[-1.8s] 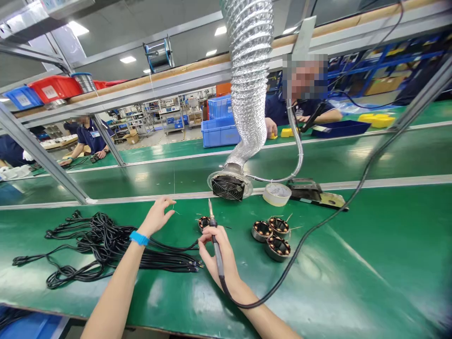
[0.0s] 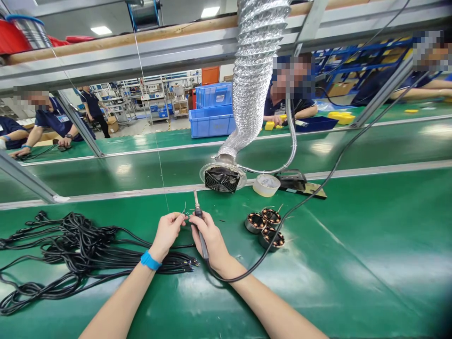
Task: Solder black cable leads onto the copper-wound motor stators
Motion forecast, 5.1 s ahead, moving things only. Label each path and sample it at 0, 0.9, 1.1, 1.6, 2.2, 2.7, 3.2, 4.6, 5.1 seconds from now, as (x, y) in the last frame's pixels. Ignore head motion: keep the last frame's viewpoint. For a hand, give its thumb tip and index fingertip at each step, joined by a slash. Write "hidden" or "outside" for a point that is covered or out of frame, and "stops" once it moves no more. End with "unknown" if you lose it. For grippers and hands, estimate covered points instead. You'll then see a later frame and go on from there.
soldering iron: (201, 231) (219, 221) (215, 225) (208, 230) (232, 219) (226, 219) (232, 218) (197, 213) (195, 217)
copper-wound motor stator: (193, 218) (198, 220) (197, 220) (199, 219) (203, 218) (203, 218) (203, 218) (187, 219) (183, 220)
left hand: (188, 213)/(186, 222) (196, 226)/(194, 236) (197, 228)/(193, 237) (194, 220)/(193, 226) (190, 209)/(189, 214) (189, 209)/(188, 213) (189, 209)/(188, 213) (190, 212)/(189, 218) (189, 212)/(188, 219)
right hand: (196, 226)/(186, 220) (201, 214)/(204, 208) (198, 219)/(200, 210) (199, 220)/(193, 215) (216, 208)/(206, 210) (210, 210)/(200, 211) (216, 207)/(206, 209) (193, 210)/(181, 199) (192, 216)/(179, 203)

